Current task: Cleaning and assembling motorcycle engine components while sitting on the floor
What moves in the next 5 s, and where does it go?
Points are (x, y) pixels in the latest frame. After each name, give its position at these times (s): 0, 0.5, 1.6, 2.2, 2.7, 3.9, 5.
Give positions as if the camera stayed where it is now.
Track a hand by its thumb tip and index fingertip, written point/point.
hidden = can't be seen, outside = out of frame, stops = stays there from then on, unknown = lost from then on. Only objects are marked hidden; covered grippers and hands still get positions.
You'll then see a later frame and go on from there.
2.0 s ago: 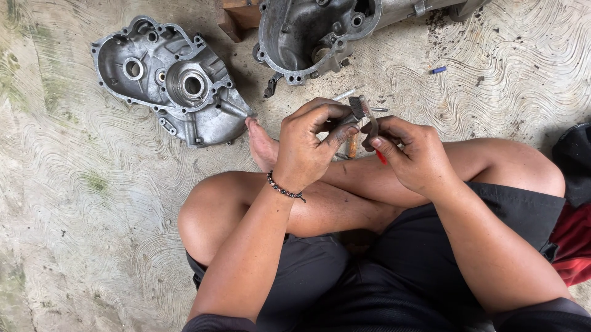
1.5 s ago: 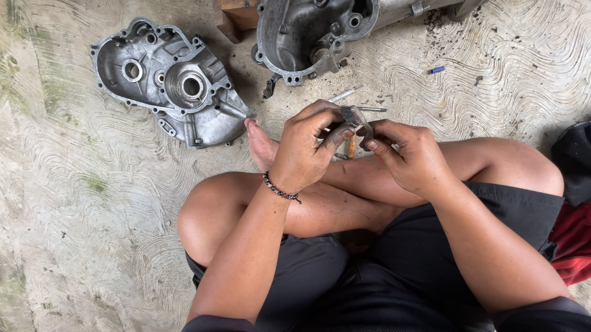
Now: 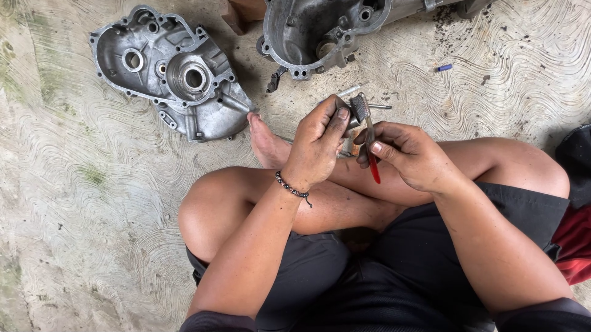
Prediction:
toothbrush with red handle: (370, 136) (373, 127) (370, 127) (376, 123) (372, 130) (372, 123) (374, 131)
left hand: (341, 110)/(349, 124) (343, 112)/(351, 124) (344, 126)/(345, 113) (349, 110)/(353, 109) (356, 114)/(347, 104) (352, 124)/(358, 124) (358, 124)/(351, 117)
right hand: (369, 145)/(359, 146) (373, 137)/(368, 133) (374, 138)/(369, 130) (374, 133)/(370, 125) (370, 139)/(365, 136) (374, 137)/(379, 132) (374, 146)/(380, 144)

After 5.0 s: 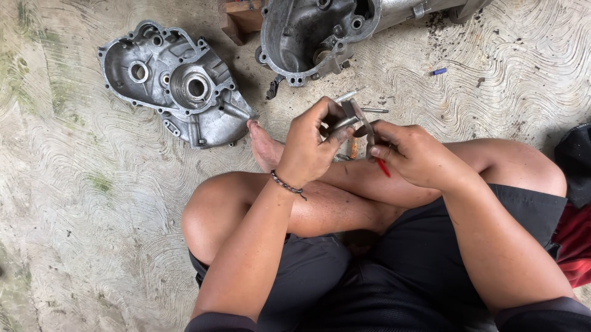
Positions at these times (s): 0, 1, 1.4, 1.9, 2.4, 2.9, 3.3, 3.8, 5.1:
toothbrush with red handle: (369, 134) (370, 134) (375, 136) (372, 141) (366, 151) (370, 158) (391, 141) (396, 126) (417, 103)
hollow steel piston pin: (344, 123) (348, 126) (361, 136) (356, 140) (353, 130) (348, 128) (352, 121) (355, 125) (362, 130)
left hand: (353, 128)/(345, 121) (356, 125)/(352, 123) (364, 137)/(365, 147) (365, 136)/(358, 138) (350, 132)/(357, 129) (351, 134)/(350, 120) (356, 129)/(360, 117) (357, 129)/(366, 117) (367, 135)/(377, 123)
right hand: (369, 148)/(376, 147) (369, 151)/(375, 149) (371, 147)/(375, 140) (365, 158)/(368, 151) (359, 159)/(362, 158) (361, 170)/(356, 166) (381, 157)/(371, 151) (394, 118)/(396, 135) (403, 100)/(412, 108)

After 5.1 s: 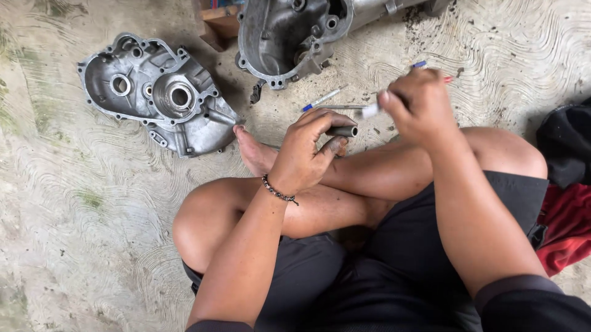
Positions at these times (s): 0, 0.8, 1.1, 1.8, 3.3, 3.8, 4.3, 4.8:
toothbrush with red handle: (395, 101) (391, 118) (400, 104) (393, 115) (374, 115) (363, 123) (374, 119) (388, 114)
hollow steel piston pin: (343, 131) (343, 132) (344, 133) (340, 132) (333, 128) (339, 124) (352, 137) (350, 144)
left hand: (348, 135)/(356, 122) (349, 138)/(355, 125) (348, 139)/(356, 125) (345, 137)/(351, 123) (338, 133)/(337, 119) (337, 133)/(340, 105) (353, 155)/(352, 115) (350, 162)/(350, 124)
right hand: (381, 98)/(392, 105) (378, 116)/(396, 118) (376, 108)/(399, 110) (377, 111)/(395, 118) (375, 102)/(378, 123) (360, 116)/(370, 124) (372, 107)/(384, 123) (375, 113)/(393, 116)

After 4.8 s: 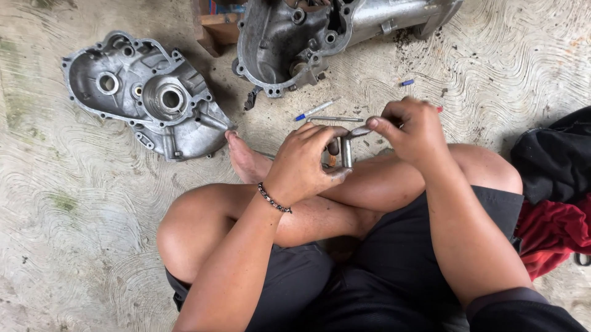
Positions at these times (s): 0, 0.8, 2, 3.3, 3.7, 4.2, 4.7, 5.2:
toothbrush with red handle: (382, 124) (375, 137) (375, 149) (373, 150) (375, 161) (378, 135) (377, 151) (380, 139)
hollow steel piston pin: (346, 152) (344, 139) (350, 157) (355, 155) (354, 157) (361, 162) (347, 148) (355, 157)
left hand: (345, 169)/(347, 133) (348, 161)/(344, 120) (358, 175)/(352, 138) (363, 174)/(355, 135) (364, 181)/(356, 137) (370, 184)/(359, 144) (359, 171)/(348, 128) (363, 174)/(353, 134)
right hand: (371, 123)/(387, 127) (350, 145)/(348, 148) (365, 144)/(375, 150) (372, 142)/(376, 153) (369, 160)/(378, 165) (375, 129)/(379, 141) (372, 146)/(379, 154) (374, 133)/(381, 145)

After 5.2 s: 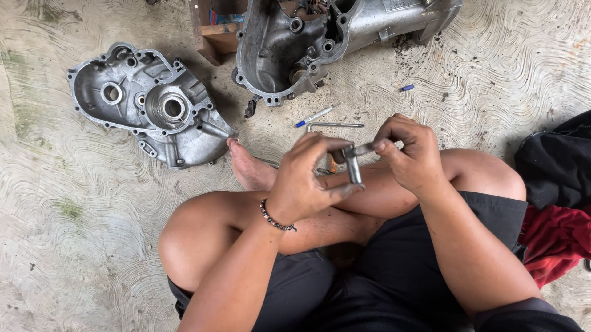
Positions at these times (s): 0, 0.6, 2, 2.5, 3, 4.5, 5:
toothbrush with red handle: (379, 147) (376, 147) (368, 155) (369, 149) (372, 161) (370, 165) (365, 142)
hollow steel piston pin: (353, 166) (354, 168) (336, 151) (349, 174) (343, 159) (344, 165) (343, 164)
left hand: (361, 183)/(350, 143) (360, 185)/(351, 146) (343, 170)/(333, 130) (353, 193)/(348, 155) (349, 179)/(343, 141) (353, 185)/(345, 147) (351, 179)/(342, 143)
right hand: (372, 141)/(380, 152) (362, 146)/(371, 150) (355, 152)/(365, 157) (353, 151)/(366, 153) (359, 166)/(370, 162) (357, 163)/(372, 168) (364, 139)/(373, 146)

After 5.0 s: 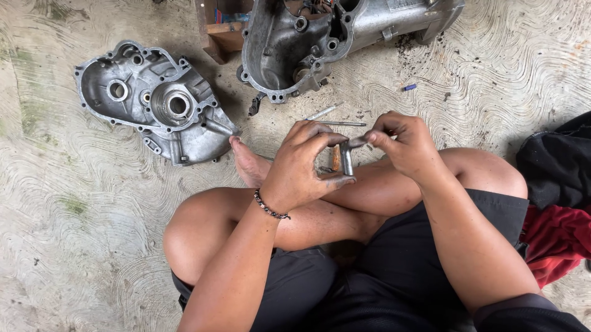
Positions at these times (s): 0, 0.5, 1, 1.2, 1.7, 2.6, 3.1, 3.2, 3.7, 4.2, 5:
toothbrush with red handle: (368, 139) (368, 139) (368, 139) (367, 139) (365, 149) (365, 165) (367, 155) (368, 157) (375, 131) (375, 138) (367, 138)
right hand: (367, 136)/(375, 144) (366, 135)/(376, 144) (364, 135)/(372, 142) (361, 135)/(371, 142) (358, 148)/(366, 152) (356, 157)/(362, 163) (361, 149)/(368, 153) (362, 145)/(369, 156) (373, 127)/(385, 120) (372, 141)/(382, 135) (365, 143)/(373, 141)

